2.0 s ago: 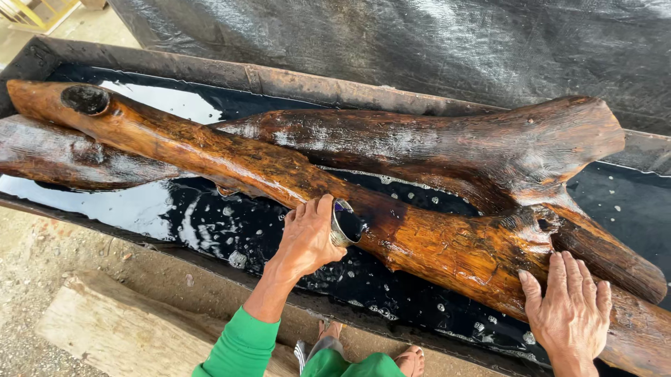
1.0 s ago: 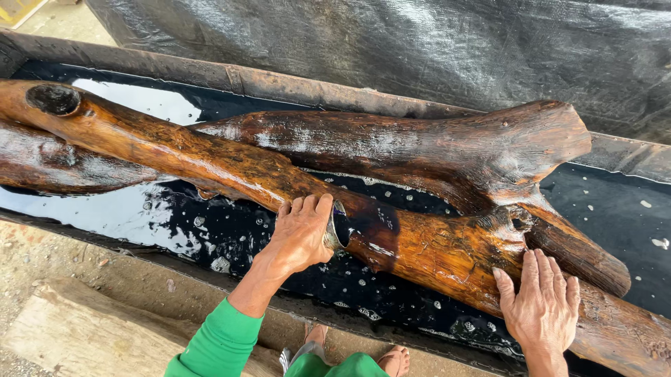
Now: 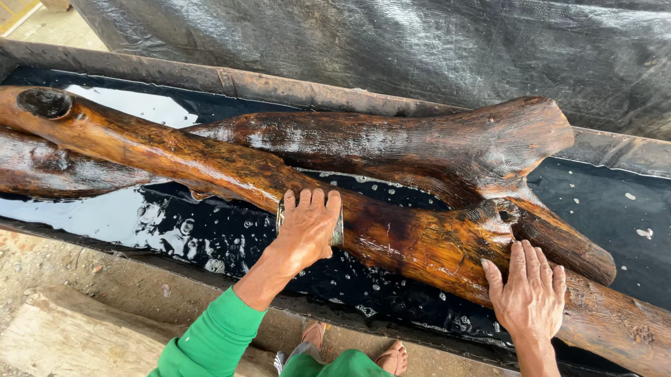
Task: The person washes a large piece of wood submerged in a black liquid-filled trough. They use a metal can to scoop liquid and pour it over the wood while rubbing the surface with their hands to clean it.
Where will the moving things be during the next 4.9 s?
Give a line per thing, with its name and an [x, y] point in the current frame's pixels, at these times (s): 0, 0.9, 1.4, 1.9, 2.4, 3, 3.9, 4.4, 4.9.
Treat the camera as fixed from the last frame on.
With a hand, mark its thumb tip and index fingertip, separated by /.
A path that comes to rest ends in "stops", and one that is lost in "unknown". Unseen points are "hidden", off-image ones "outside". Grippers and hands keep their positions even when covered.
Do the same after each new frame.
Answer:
metal can: [311, 220] [292, 251] [294, 251] [305, 250] [307, 249] [400, 256] [410, 256] [416, 257] [424, 258]
left hand: [327, 248]/[334, 193] [282, 273]/[290, 230] [291, 271]/[302, 230] [295, 274]/[298, 228] [310, 281]/[301, 222] [403, 290]/[382, 224] [414, 288]/[389, 227] [420, 290]/[400, 228] [428, 289]/[410, 231]
right hand: [488, 263]/[520, 243] [500, 261]/[531, 241] [498, 259]/[530, 240] [492, 259]/[522, 238] [479, 261]/[517, 238] [440, 287]/[499, 236] [434, 291]/[484, 229] stops

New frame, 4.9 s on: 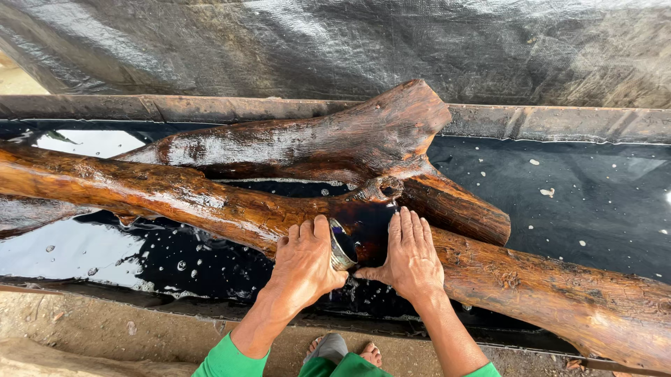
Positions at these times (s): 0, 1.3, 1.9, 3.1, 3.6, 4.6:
metal can: [337, 246] [332, 242] [332, 236] [250, 279] [255, 271] [249, 274]
left hand: [343, 276]/[320, 222] [341, 267]/[330, 218] [338, 262]/[337, 213] [246, 307]/[243, 253] [256, 287]/[262, 244] [258, 304]/[234, 250]

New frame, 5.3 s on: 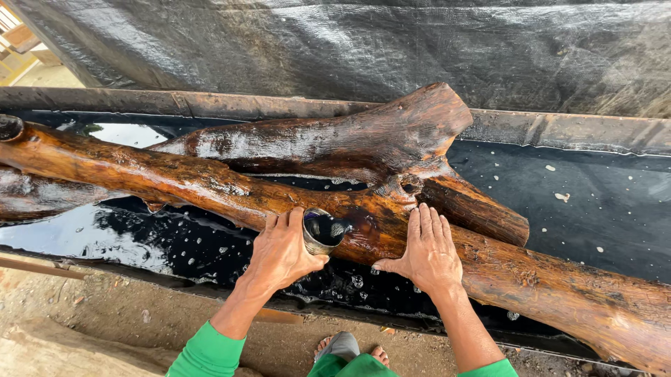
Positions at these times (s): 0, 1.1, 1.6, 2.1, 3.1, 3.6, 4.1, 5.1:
metal can: [320, 232] [322, 232] [327, 229] [328, 229] [331, 228] [328, 222] [334, 218] [308, 232]
left hand: [323, 262]/[296, 209] [330, 254]/[303, 218] [332, 253]/[310, 216] [332, 253]/[310, 216] [335, 246]/[317, 210] [334, 242]/[322, 206] [341, 244]/[334, 196] [312, 262]/[288, 206]

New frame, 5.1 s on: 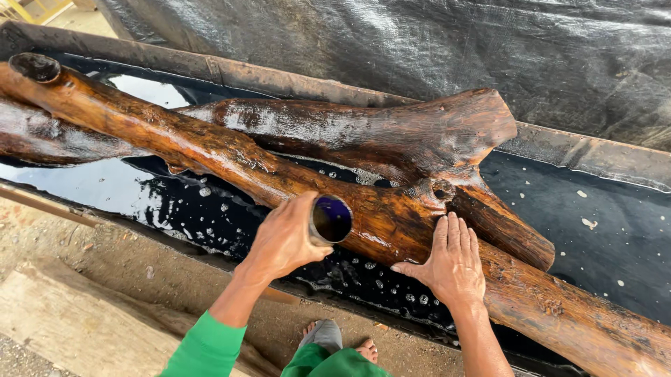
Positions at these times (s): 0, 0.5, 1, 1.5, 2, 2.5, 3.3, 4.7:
metal can: [327, 221] [272, 246] [272, 243] [286, 244] [276, 232] [304, 216] [309, 219] [316, 216]
left hand: [326, 251]/[311, 192] [260, 270]/[270, 224] [268, 261]/[284, 224] [277, 262]/[288, 223] [273, 259]/[268, 206] [298, 244]/[292, 192] [302, 243]/[296, 191] [316, 234]/[315, 196]
right hand: [394, 268]/[448, 214] [405, 275]/[458, 222] [410, 279]/[466, 225] [411, 279]/[466, 224] [404, 274]/[454, 216] [364, 248]/[403, 191] [359, 256]/[400, 193] [363, 258]/[396, 191]

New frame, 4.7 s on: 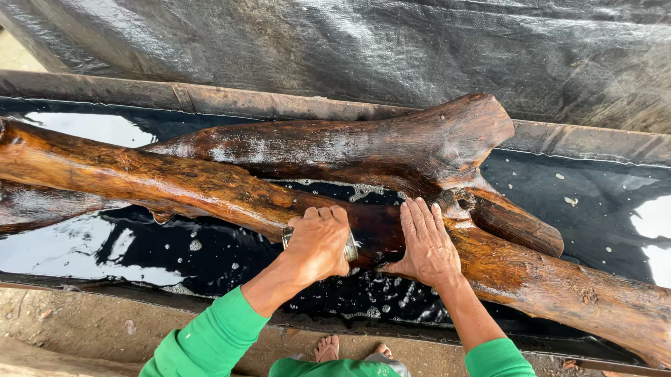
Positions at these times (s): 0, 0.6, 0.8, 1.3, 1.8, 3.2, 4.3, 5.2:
metal can: [332, 241] [335, 235] [334, 236] [308, 255] [273, 268] [291, 266] [342, 248] [406, 259]
left hand: [335, 260]/[327, 221] [345, 266]/[342, 204] [344, 264]/[341, 206] [303, 284]/[295, 227] [262, 288]/[269, 243] [294, 296]/[274, 241] [340, 279]/[320, 223] [407, 295]/[383, 231]
right hand: [382, 272]/[405, 201] [386, 273]/[405, 202] [386, 271]/[406, 202] [380, 269]/[408, 200] [382, 267]/[410, 199] [382, 267]/[411, 200] [378, 271]/[407, 202] [423, 286]/[453, 226]

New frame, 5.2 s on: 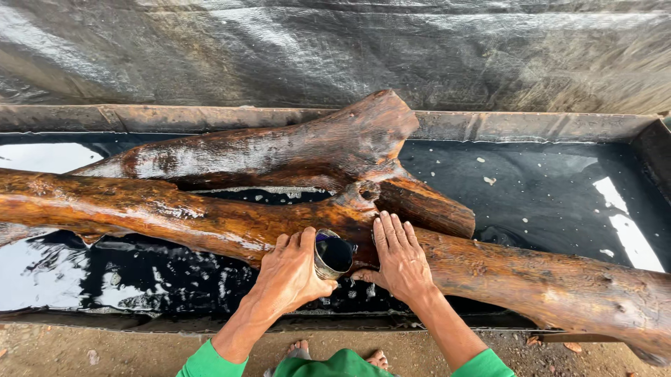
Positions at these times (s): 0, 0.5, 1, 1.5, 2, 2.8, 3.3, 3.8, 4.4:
metal can: [329, 254] [345, 259] [346, 258] [346, 260] [368, 265] [389, 264] [423, 270] [440, 262] [354, 269]
left hand: [330, 288]/[307, 230] [347, 292]/[322, 235] [348, 290]/[330, 227] [349, 293]/[334, 230] [370, 297]/[356, 231] [391, 299]/[380, 235] [421, 300]/[423, 239] [440, 293]/[458, 241] [356, 306]/[337, 239]
right hand: [357, 279]/[379, 218] [371, 285]/[392, 219] [371, 284]/[393, 220] [369, 289]/[393, 225] [399, 291]/[418, 233] [454, 295]/[469, 238] [452, 295]/[468, 235] [453, 294]/[466, 235] [459, 292]/[474, 237]

